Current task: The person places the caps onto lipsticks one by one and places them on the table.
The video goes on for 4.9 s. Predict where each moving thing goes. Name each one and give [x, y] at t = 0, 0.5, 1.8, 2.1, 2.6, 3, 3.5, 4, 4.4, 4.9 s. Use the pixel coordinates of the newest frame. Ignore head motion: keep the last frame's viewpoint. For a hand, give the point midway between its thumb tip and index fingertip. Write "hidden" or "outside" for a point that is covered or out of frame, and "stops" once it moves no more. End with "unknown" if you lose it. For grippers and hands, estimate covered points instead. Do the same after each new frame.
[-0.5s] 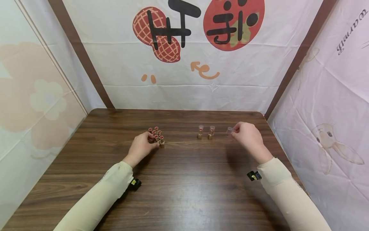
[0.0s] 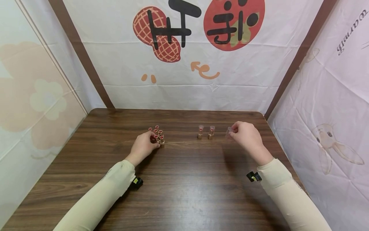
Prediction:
gold lipstick tube: [157, 140] [158, 140] [173, 140] [181, 142] [189, 145] [192, 146] [193, 146] [193, 146] [193, 147] [190, 143]
clear plastic lipstick cap: [229, 132] [229, 131] [216, 130] [210, 129] [202, 130] [196, 134] [194, 138] [193, 141] [193, 143] [190, 137]
left hand: [150, 141] [150, 142] [166, 144] [174, 146] [181, 148] [184, 149] [185, 149] [186, 149] [186, 149] [183, 145]
right hand: [224, 131] [222, 131] [210, 127] [204, 127] [195, 128] [190, 132] [188, 135] [187, 139] [186, 140] [192, 138]

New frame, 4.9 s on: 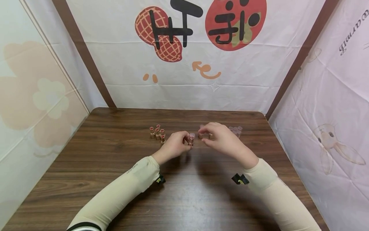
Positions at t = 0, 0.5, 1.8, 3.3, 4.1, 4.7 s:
gold lipstick tube: [191, 142] [191, 134] stops
clear plastic lipstick cap: [191, 137] [192, 128] stops
left hand: [184, 144] [184, 136] [182, 135] [160, 135] [157, 143] [157, 144]
right hand: [193, 137] [198, 137] [202, 136] [219, 127] [231, 130] [231, 132]

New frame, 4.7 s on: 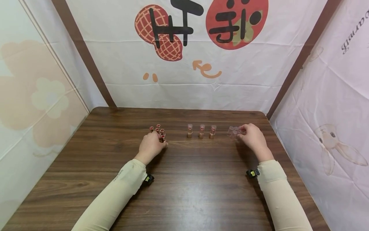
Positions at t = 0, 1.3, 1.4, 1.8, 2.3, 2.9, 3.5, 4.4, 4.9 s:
gold lipstick tube: [163, 139] [163, 140] [163, 139] [168, 140] [179, 143] [192, 149] [200, 151] [203, 151] [203, 150]
clear plastic lipstick cap: [239, 132] [239, 131] [238, 130] [235, 130] [228, 131] [218, 134] [210, 140] [204, 147] [203, 146]
left hand: [157, 144] [157, 144] [157, 145] [162, 144] [173, 147] [185, 153] [193, 155] [197, 154] [196, 153]
right hand: [232, 132] [233, 126] [232, 126] [229, 125] [222, 127] [211, 132] [203, 137] [197, 143] [196, 144]

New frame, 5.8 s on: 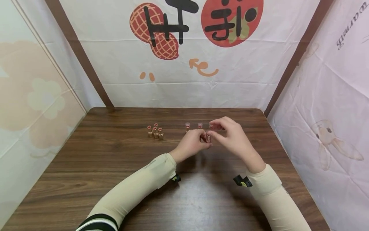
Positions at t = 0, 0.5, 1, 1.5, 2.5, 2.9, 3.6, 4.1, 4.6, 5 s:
left hand: [202, 143] [205, 140] [205, 142] [206, 142] [205, 144] [201, 146] [177, 133] [152, 124] [139, 128] [142, 132]
right hand: [201, 129] [212, 122] [215, 121] [218, 119] [227, 118] [228, 121] [227, 127] stops

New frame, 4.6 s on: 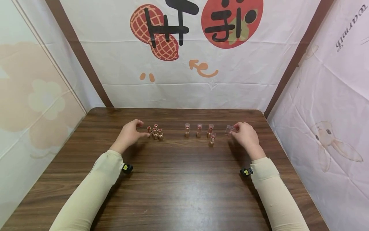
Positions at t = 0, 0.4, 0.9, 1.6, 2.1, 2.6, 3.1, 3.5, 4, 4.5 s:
gold lipstick tube: [149, 131] [150, 131] [150, 131] [146, 132] [156, 136] [173, 140] [185, 141] [189, 141] [195, 139] [195, 139]
clear plastic lipstick cap: [232, 131] [231, 131] [231, 131] [229, 130] [227, 128] [220, 125] [208, 122] [201, 123] [197, 128] [196, 132]
left hand: [139, 129] [142, 132] [143, 133] [141, 135] [151, 139] [168, 143] [178, 146] [183, 145] [187, 143] [188, 143]
right hand: [225, 130] [225, 130] [224, 131] [224, 129] [221, 125] [213, 122] [202, 120] [195, 120] [191, 124] [189, 128]

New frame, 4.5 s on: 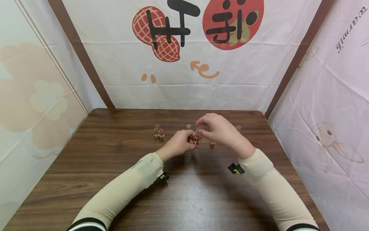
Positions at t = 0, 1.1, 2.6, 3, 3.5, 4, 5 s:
left hand: [190, 144] [189, 141] [195, 143] [195, 144] [195, 144] [194, 144] [171, 140]
right hand: [191, 129] [190, 133] [198, 126] [200, 126] [200, 126] [200, 126] [208, 126]

